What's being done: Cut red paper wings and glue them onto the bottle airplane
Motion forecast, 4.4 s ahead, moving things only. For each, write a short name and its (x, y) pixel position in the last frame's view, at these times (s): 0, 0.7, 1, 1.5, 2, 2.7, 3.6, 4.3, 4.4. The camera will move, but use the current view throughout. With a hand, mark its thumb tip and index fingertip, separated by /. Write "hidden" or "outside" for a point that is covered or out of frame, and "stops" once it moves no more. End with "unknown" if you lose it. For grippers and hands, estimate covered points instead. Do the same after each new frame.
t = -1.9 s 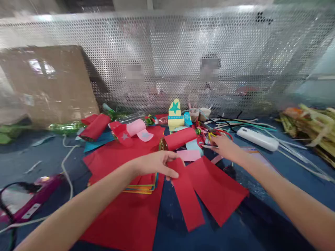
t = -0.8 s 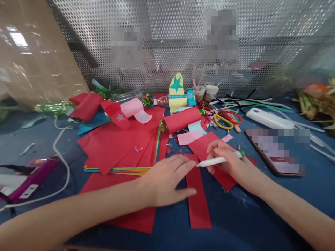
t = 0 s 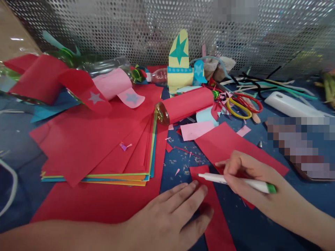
white marker with green end: (237, 183) (233, 186) (232, 185) (237, 180) (255, 174) (233, 124) stops
cream marker: hidden hidden hidden hidden hidden hidden (250, 100) (266, 89) (265, 88)
left hand: (195, 230)/(211, 211) (199, 231)/(210, 211) (198, 231)/(210, 211) (198, 230)/(211, 211) (194, 226)/(209, 210) (188, 209)/(205, 199) (188, 210)/(206, 199) (187, 212)/(205, 201) (196, 236)/(207, 203)
right hand: (224, 174)/(235, 184) (220, 182)/(228, 191) (218, 180)/(227, 188) (223, 174)/(233, 182) (236, 165)/(227, 162) (258, 102)/(251, 99) (249, 106)/(249, 103) (261, 92)/(260, 90) (272, 94)/(264, 89)

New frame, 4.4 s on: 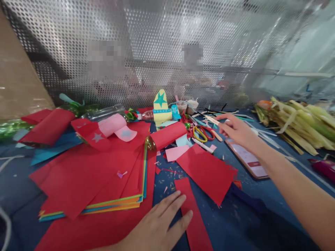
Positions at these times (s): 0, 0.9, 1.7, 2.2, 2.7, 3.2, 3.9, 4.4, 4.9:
cream marker: (214, 121) (204, 193) (203, 193) (209, 191) (215, 190) (212, 140) (216, 140) stops
teal marker: hidden (201, 123) (201, 123) (201, 123) (201, 123) (201, 123) (201, 123) (200, 121) (208, 110)
left hand: (187, 246)/(192, 212) (186, 246)/(193, 231) (186, 247)/(194, 232) (186, 245)/(194, 229) (185, 244)/(194, 227) (183, 238)/(193, 224) (181, 229)/(194, 219) (180, 227)/(193, 212) (182, 230)/(191, 213)
right hand: (218, 125)/(214, 122) (195, 190)/(199, 195) (194, 189)/(197, 193) (199, 185)/(205, 191) (204, 184)/(207, 190) (217, 150)/(210, 147) (212, 135)/(213, 132) (201, 122)/(201, 120) (207, 110)/(208, 109)

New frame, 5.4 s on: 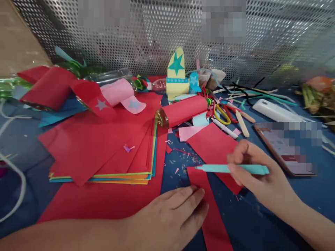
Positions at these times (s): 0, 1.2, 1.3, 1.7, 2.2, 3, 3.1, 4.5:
teal marker: (233, 169) (227, 187) (227, 188) (230, 193) (229, 191) (229, 192) (229, 192) (228, 195)
left hand: outside/(209, 208) (195, 229)/(208, 209) (194, 229)/(206, 208) (196, 224)/(208, 205) (196, 226)/(207, 205) (195, 226)/(207, 207) (195, 225)/(207, 206) (195, 223)/(208, 206)
right hand: (225, 160)/(236, 167) (215, 182)/(219, 186) (214, 181)/(217, 186) (215, 186)/(218, 190) (214, 184)/(219, 188) (208, 183)/(212, 188) (208, 184)/(212, 190) (207, 183)/(210, 194)

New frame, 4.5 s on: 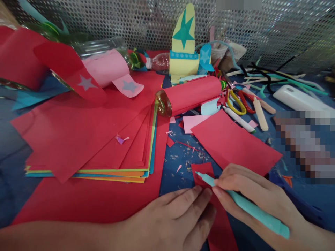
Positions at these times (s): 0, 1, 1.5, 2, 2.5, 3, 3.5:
narrow red paper strip: (218, 210) (218, 210) (218, 210) (212, 209) (202, 213) (202, 215) (198, 218)
teal marker: (243, 202) (260, 205) (270, 213) hidden hidden hidden hidden
left hand: (200, 231)/(214, 209) (198, 235)/(213, 212) (199, 235)/(215, 213) (196, 236)/(211, 217) (190, 211)/(195, 179) (188, 204)/(211, 187) (184, 205)/(213, 196)
right hand: (218, 186)/(220, 201) (228, 180)/(232, 197) (234, 186)/(243, 207) (304, 150)/(296, 145) (263, 122)/(256, 109) (282, 119)/(271, 119) (232, 97)/(235, 92)

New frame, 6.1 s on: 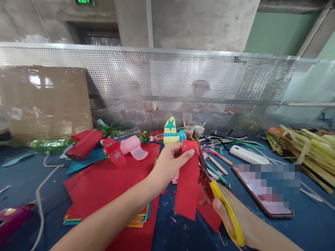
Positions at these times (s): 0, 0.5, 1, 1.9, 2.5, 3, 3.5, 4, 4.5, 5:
narrow red paper strip: (187, 180) (191, 182) (195, 183) (197, 182) (189, 178) (176, 170) (171, 169) (171, 173) (169, 174) (167, 174)
left hand: (198, 150)/(197, 152) (198, 152)/(197, 154) (198, 152)/(198, 153) (197, 152)/(197, 152) (196, 150)/(196, 152) (192, 148)/(192, 149) (189, 147)/(190, 151) (191, 150)/(192, 153) (192, 152)/(192, 155) (191, 153)/(192, 155)
right hand: (211, 198)/(194, 186) (210, 193)/(200, 194) (211, 192)/(203, 195) (211, 189)/(207, 199) (210, 188)/(217, 200) (212, 189)/(215, 200) unknown

